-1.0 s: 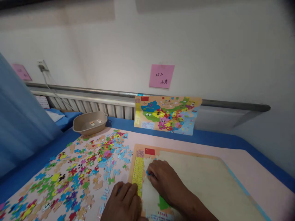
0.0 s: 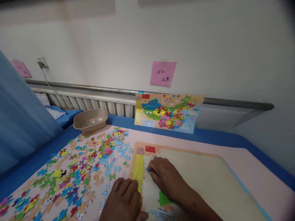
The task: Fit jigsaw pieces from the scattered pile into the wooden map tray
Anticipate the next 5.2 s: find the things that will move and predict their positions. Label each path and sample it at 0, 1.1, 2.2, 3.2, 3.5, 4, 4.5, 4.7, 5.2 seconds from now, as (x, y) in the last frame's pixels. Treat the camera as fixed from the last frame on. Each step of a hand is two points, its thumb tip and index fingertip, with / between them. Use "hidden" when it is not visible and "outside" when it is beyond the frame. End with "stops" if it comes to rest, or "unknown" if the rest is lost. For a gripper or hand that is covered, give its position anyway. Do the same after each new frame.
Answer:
left hand: (149, 205)/(139, 198) (147, 208)/(141, 199) (150, 206)/(140, 197) (144, 208)/(141, 199) (144, 209)/(141, 200) (147, 207)/(140, 198) (147, 206)/(140, 199) (147, 207)/(140, 199) (146, 210)/(141, 199)

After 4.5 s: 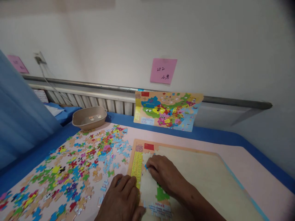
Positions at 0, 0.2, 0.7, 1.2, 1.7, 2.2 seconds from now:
left hand: (145, 202)/(138, 195) (145, 203)/(138, 195) (144, 205)/(139, 195) (144, 206)/(139, 195) (140, 203)/(140, 196) (143, 206)/(143, 207)

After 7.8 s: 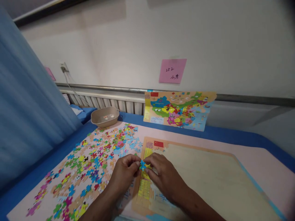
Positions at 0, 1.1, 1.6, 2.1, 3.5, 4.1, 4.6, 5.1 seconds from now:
blue jigsaw piece: (142, 165) (143, 163) (163, 155) (162, 158) (160, 158) stops
left hand: (143, 162)/(141, 163) (145, 163)/(140, 160) (139, 163)/(139, 167) (136, 168)/(137, 174) stops
right hand: (147, 168)/(143, 166) (148, 169)/(146, 167) (170, 156)/(166, 156) (168, 159)/(166, 161) (167, 158)/(163, 160) stops

